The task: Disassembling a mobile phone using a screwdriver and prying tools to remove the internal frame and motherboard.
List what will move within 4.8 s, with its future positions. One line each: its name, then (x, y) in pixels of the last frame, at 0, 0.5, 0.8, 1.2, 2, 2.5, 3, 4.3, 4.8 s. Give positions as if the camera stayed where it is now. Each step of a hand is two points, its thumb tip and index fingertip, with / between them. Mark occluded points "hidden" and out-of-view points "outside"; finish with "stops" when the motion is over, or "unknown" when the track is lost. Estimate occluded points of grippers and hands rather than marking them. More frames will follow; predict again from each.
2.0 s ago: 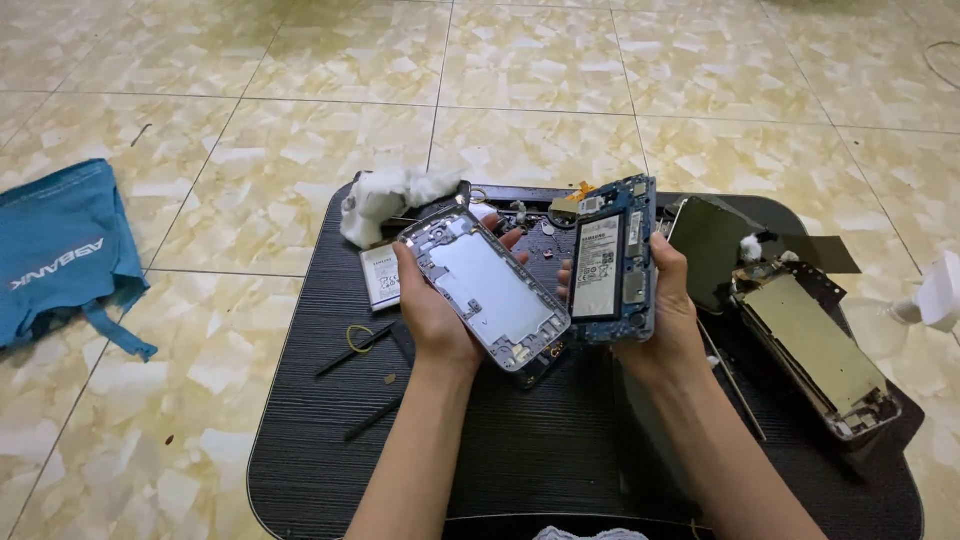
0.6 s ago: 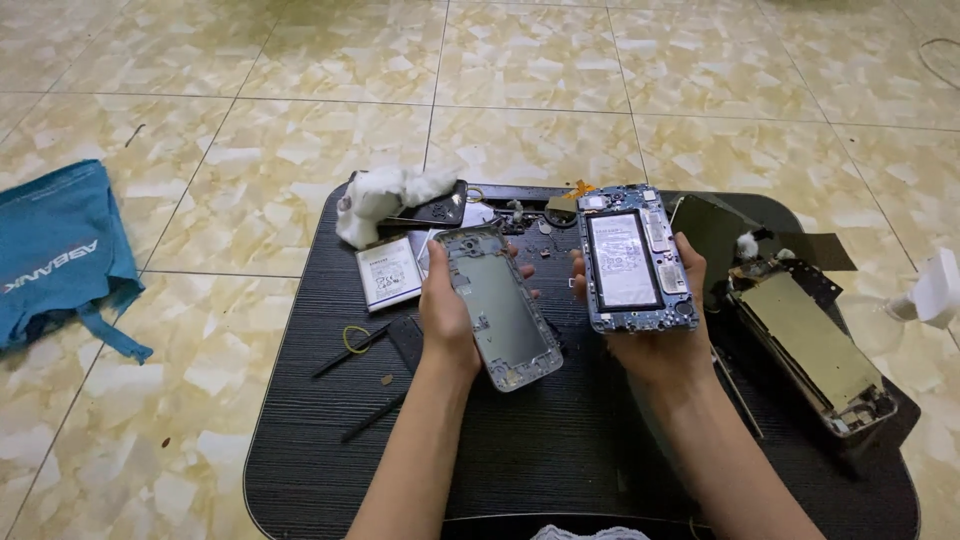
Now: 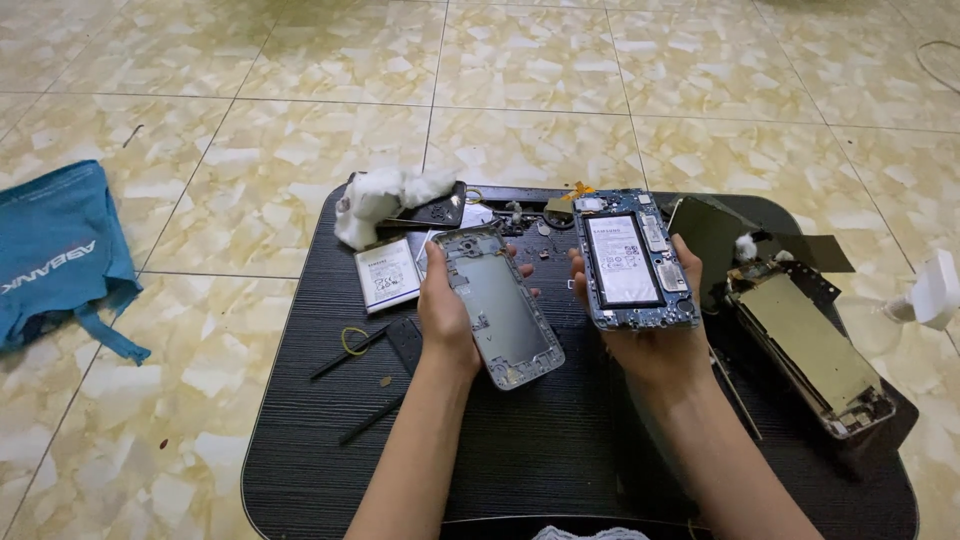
gray phone back housing: (498, 307) (500, 309) (500, 309) (508, 309) (525, 310) (530, 315) (528, 341) stops
phone midframe with motherboard and battery: (634, 260) (634, 259) (633, 258) (625, 280) (601, 302) (587, 298) (583, 337) (555, 342) (390, 331)
gray precision screwdriver: hidden hidden hidden hidden hidden (636, 281) (646, 303) (684, 358) (646, 352)
left hand: (426, 239)/(501, 235) (427, 236)/(505, 234) (433, 240)/(506, 242) (457, 235)/(506, 242) (501, 249)/(478, 238) (523, 261)/(487, 242) (529, 282)/(529, 266) (530, 337)/(518, 312) (375, 331)/(359, 311)
right hand: (683, 229)/(601, 235) (685, 231)/(601, 235) (687, 227)/(603, 230) (675, 246)/(608, 248) (634, 266)/(589, 271) (596, 278)/(592, 300) (566, 331)/(625, 339) (613, 372)/(665, 392) (605, 355)/(617, 378)

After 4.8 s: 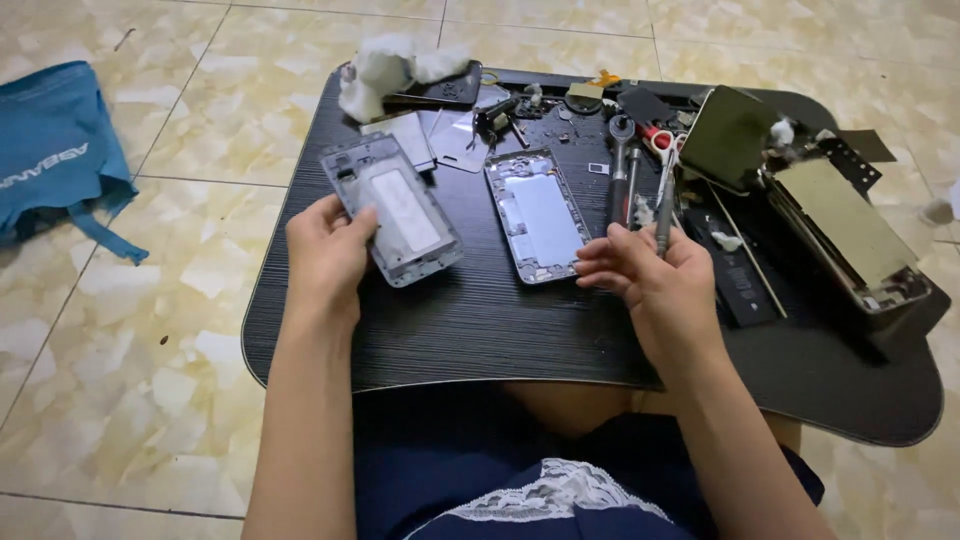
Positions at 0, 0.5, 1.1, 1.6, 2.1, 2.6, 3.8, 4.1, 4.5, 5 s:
gray phone back housing: (538, 216) (538, 216) (538, 216) (537, 209) (530, 194) (471, 110) (518, 133) (523, 132) stops
gray precision screwdriver: (665, 213) (679, 220) (666, 224) (666, 222) (653, 221) (568, 244) (573, 257) (568, 255) stops
left hand: (373, 207)/(356, 194) (373, 216)/(341, 207) (494, 209)/(439, 177) (542, 231)/(467, 187) (514, 207)/(500, 205) (475, 164)/(466, 133) (501, 186)/(509, 155) stops
right hand: (620, 222)/(632, 245) (628, 229)/(646, 261) (621, 237)/(629, 270) (618, 236)/(634, 265) (622, 214)/(617, 254) (561, 249)/(555, 234) (559, 264)/(559, 241) (570, 248)/(555, 252) (563, 253)/(559, 257) (570, 249)/(562, 245)

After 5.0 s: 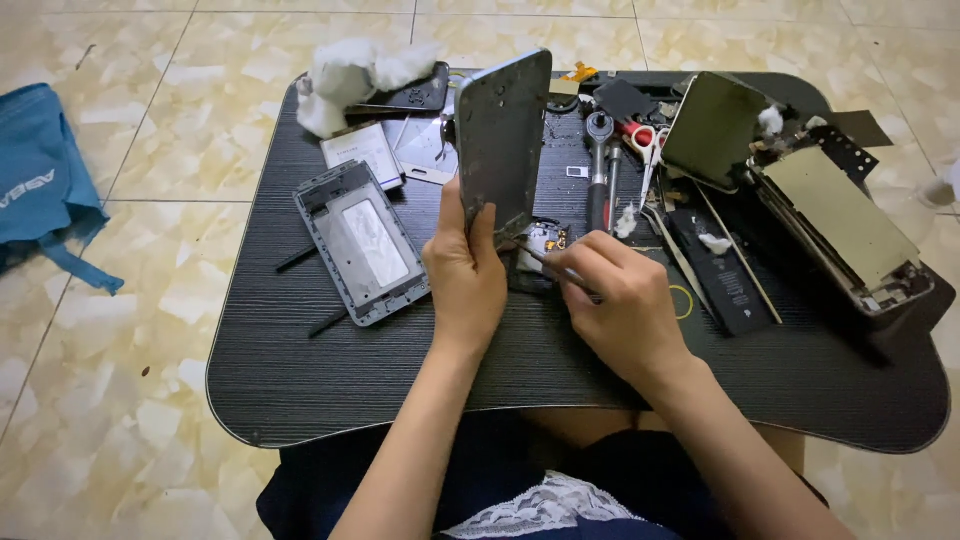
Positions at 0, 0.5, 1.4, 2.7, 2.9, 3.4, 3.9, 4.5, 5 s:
gray phone back housing: (501, 147) (469, 145) (484, 152) (377, 162) (359, 147) (367, 123) (367, 124) (384, 128) (411, 145)
gray precision screwdriver: (555, 270) (559, 241) (530, 236) (543, 188) (523, 181) (523, 182) (524, 183) (539, 173) (557, 182)
black magnetic part with metal bits stuck on: (464, 124) (464, 124) (464, 124) (464, 124) (464, 124) (460, 115) (498, 118) (527, 161) (529, 137)
left hand: (480, 208)/(487, 168) (478, 207)/(472, 173) (490, 212)/(485, 178) (393, 149)/(410, 152) (368, 129)/(395, 139) (353, 111)/(404, 123) (345, 110)/(411, 116) (325, 129)/(410, 103) (351, 137)/(433, 118)
right hand: (561, 270)/(550, 268) (534, 251)/(545, 246) (548, 258)/(548, 246) (548, 205)/(555, 206) (531, 198)/(539, 197) (487, 136)/(502, 136) (539, 139)/(559, 140) (574, 167)/(566, 160) (552, 168)/(549, 164)

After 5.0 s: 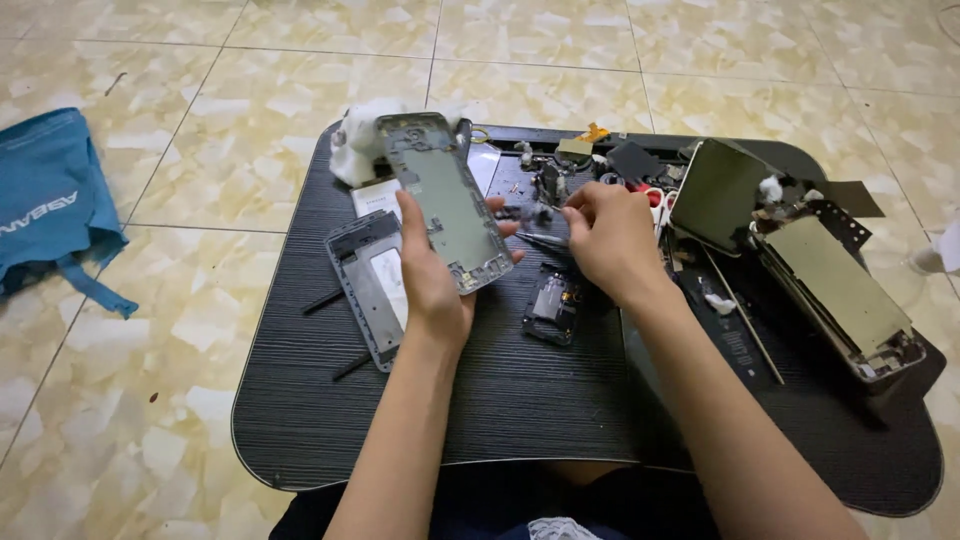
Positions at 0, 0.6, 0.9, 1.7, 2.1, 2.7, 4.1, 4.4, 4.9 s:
gray phone back housing: (446, 201) (510, 185) (509, 182) (475, 219) (483, 218) (483, 219) (506, 221) stops
small silver screwdriver bit: (558, 208) (564, 214) (594, 202) (545, 306) (545, 304) (541, 306) (536, 302) stops
left hand: (391, 191)/(463, 171) (463, 152)/(520, 159) (463, 147)/(520, 155) (419, 213)/(504, 198) (428, 209)/(513, 202) (430, 212)/(515, 203) (459, 216)/(546, 232) stops
right hand: (567, 216)/(564, 211) (578, 218)/(572, 215) (610, 207)/(599, 201) (564, 308)/(554, 321) (568, 305)/(555, 315) (563, 313)/(554, 313) (545, 315)/(535, 319) (545, 318)/(528, 314) (547, 317)/(529, 314)

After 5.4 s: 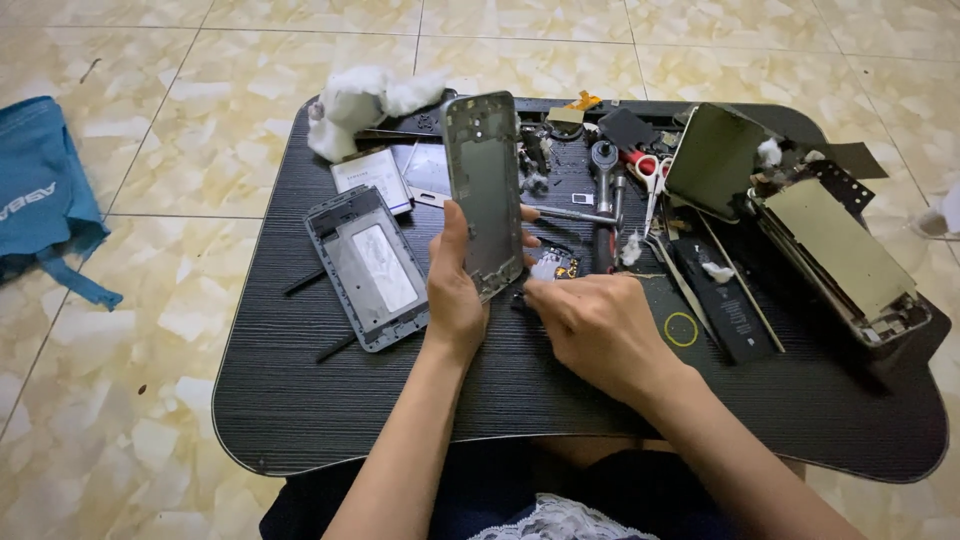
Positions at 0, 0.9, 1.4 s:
small silver screwdriver bit: (525, 276) (569, 232) (567, 238)
left hand: (438, 190)/(527, 204) (428, 199)/(509, 185) (434, 204)/(501, 178)
right hand: (543, 284)/(520, 283) (579, 241)/(574, 240) (581, 249)/(580, 245)

